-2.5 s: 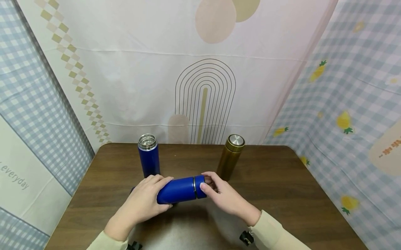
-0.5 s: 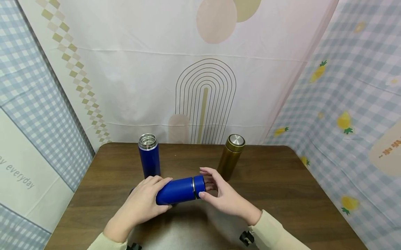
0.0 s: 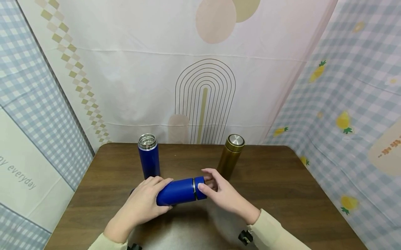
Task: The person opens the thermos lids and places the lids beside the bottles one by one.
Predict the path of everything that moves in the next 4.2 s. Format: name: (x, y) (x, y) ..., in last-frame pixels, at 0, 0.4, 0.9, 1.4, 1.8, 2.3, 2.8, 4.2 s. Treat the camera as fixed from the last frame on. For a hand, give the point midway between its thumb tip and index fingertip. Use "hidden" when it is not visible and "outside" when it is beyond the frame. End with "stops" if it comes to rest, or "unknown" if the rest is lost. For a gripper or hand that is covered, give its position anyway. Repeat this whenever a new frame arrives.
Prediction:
blue thermos bottle: (165, 193) (165, 194) (165, 193) (166, 187) (171, 172) (177, 162) (178, 155) (181, 155)
blue thermos lid: (200, 187) (201, 187) (202, 186) (209, 180) (209, 182) (209, 184) (204, 185) (196, 190)
right hand: (202, 178) (200, 182) (201, 186) (207, 179) (207, 181) (206, 182) (203, 183) (196, 191)

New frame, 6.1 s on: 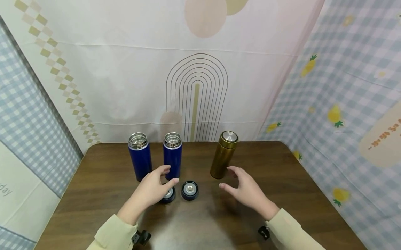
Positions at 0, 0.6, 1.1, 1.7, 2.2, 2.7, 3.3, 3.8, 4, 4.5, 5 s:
gold thermos bottle: (222, 159) (222, 159) (222, 159) (223, 161) (218, 169) (203, 171) (181, 182) (175, 183) (175, 183) (176, 186) (176, 188)
gold thermos lid with silver top: (229, 139) (229, 139) (229, 139) (228, 142) (223, 149) (218, 153) (204, 173) (205, 176) (206, 176) stops
left hand: (176, 171) (202, 167) (215, 154) (222, 156) (221, 161) (211, 169) (189, 181) (187, 180) (187, 179) (188, 183) (187, 186)
right hand: (225, 176) (238, 158) (237, 140) (228, 142) (223, 150) (218, 155) (209, 171) (207, 172) (206, 172) (205, 174) (204, 176)

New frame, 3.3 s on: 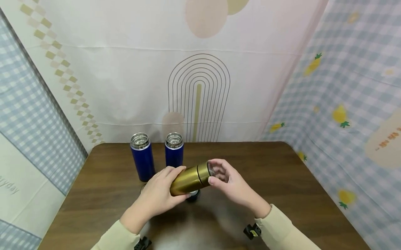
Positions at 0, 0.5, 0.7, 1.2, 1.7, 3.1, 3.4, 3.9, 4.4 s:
gold thermos bottle: (182, 183) (176, 184) (176, 183) (178, 187) (177, 189) (175, 190) stops
gold thermos lid with silver top: (206, 174) (206, 176) (207, 177) (209, 179) (208, 180) (204, 183) stops
left hand: (190, 181) (188, 180) (188, 180) (189, 183) (188, 187) (186, 188) stops
right hand: (210, 171) (208, 173) (207, 172) (206, 174) (205, 176) (206, 180) (206, 181) (205, 183) (206, 177)

